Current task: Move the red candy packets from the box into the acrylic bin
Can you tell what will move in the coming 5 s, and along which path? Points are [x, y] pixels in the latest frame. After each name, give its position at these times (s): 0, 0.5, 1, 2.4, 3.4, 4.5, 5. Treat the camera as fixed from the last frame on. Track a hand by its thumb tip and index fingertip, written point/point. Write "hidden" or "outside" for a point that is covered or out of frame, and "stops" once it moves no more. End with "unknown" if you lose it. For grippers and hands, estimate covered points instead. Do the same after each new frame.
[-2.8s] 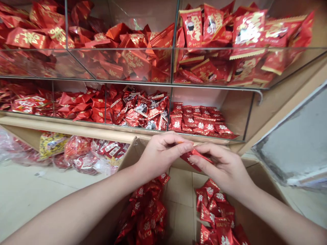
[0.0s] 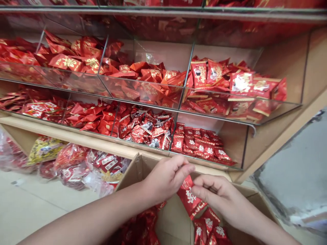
left hand: [190, 165]/[185, 171] [187, 180]/[189, 176] [188, 197]/[190, 195] [185, 206]/[187, 204] [184, 207]/[185, 206] [182, 207]/[183, 205] [178, 202]/[178, 201]
right hand: [195, 184]/[203, 197] [192, 125]/[193, 128] [190, 128]/[193, 130] [186, 135]/[189, 133] [193, 147]/[193, 144] [188, 132]/[190, 133] [201, 145]/[199, 148]

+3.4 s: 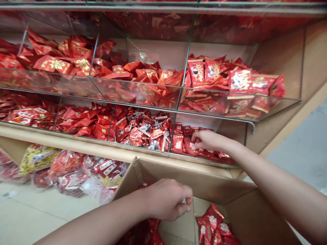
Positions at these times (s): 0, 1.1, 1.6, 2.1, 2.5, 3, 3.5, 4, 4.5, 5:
red candy packet: hidden hidden hidden hidden [189, 208] [188, 178] [199, 173] [196, 179] [191, 178] [197, 185]
left hand: [188, 210]/[189, 209] [186, 211]/[187, 208] [182, 205]/[182, 204] [177, 211]/[175, 204] [186, 195]/[186, 188] [198, 183]/[197, 184] [195, 170]/[193, 169] [201, 183]/[202, 176] [204, 192]/[197, 165] [209, 194]/[211, 187]
right hand: [193, 147]/[193, 143] [187, 131]/[189, 132] [201, 145]/[199, 147] unknown

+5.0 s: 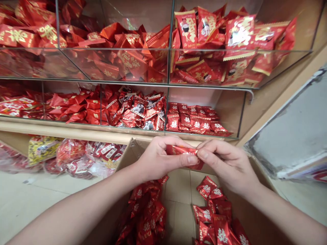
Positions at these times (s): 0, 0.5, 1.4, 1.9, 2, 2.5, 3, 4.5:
red candy packet: [186, 156] [183, 145] [187, 144] [190, 145] [190, 145] [185, 146] hidden hidden
left hand: [197, 162]/[199, 155] [187, 145]/[178, 127] [192, 154]/[181, 133] [193, 152]/[181, 133] [194, 151]/[182, 134] [187, 141]/[180, 134] [188, 158]/[189, 148] [188, 173]/[192, 171]
right hand: [200, 155]/[200, 163] [204, 155]/[196, 147] [194, 152]/[196, 156] [193, 157]/[195, 157] [193, 157]/[195, 157] [202, 157]/[193, 153] [198, 103]/[197, 104] [193, 111]/[188, 111]

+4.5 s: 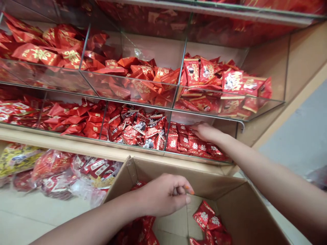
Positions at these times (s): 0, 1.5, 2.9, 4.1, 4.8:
left hand: [190, 200]/[194, 198] [187, 210]/[190, 208] [192, 166]/[201, 163] [192, 132]/[190, 129] [194, 131]/[191, 128]

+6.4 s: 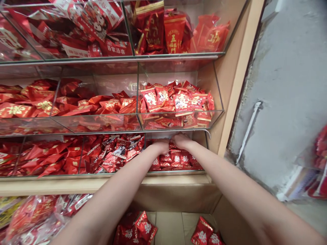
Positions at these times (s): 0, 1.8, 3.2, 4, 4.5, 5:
red candy packet: hidden hidden [166, 198] [166, 203] [168, 205] [168, 205]
left hand: [171, 149]/[169, 145] [170, 231]/[178, 215] [170, 189]/[170, 190] [172, 195]/[175, 196] [167, 184]/[170, 193] [169, 185]/[173, 194]
right hand: [171, 143]/[172, 140] outside [166, 201]/[169, 197] [166, 207]/[173, 208] [169, 201]/[179, 215] [171, 201]/[179, 217]

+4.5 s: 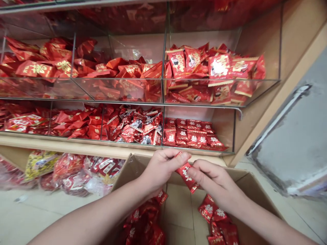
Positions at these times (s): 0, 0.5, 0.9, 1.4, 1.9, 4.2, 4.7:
left hand: [189, 155]/[189, 164] [190, 156]/[192, 165] [184, 148]/[182, 164] [186, 155]/[178, 172] [183, 149]/[181, 166] [188, 129]/[187, 126] [189, 127]/[187, 124]
right hand: [189, 171]/[197, 184] [190, 171]/[197, 186] [185, 171]/[187, 175] [189, 169]/[189, 178] [188, 181]/[185, 159] unknown

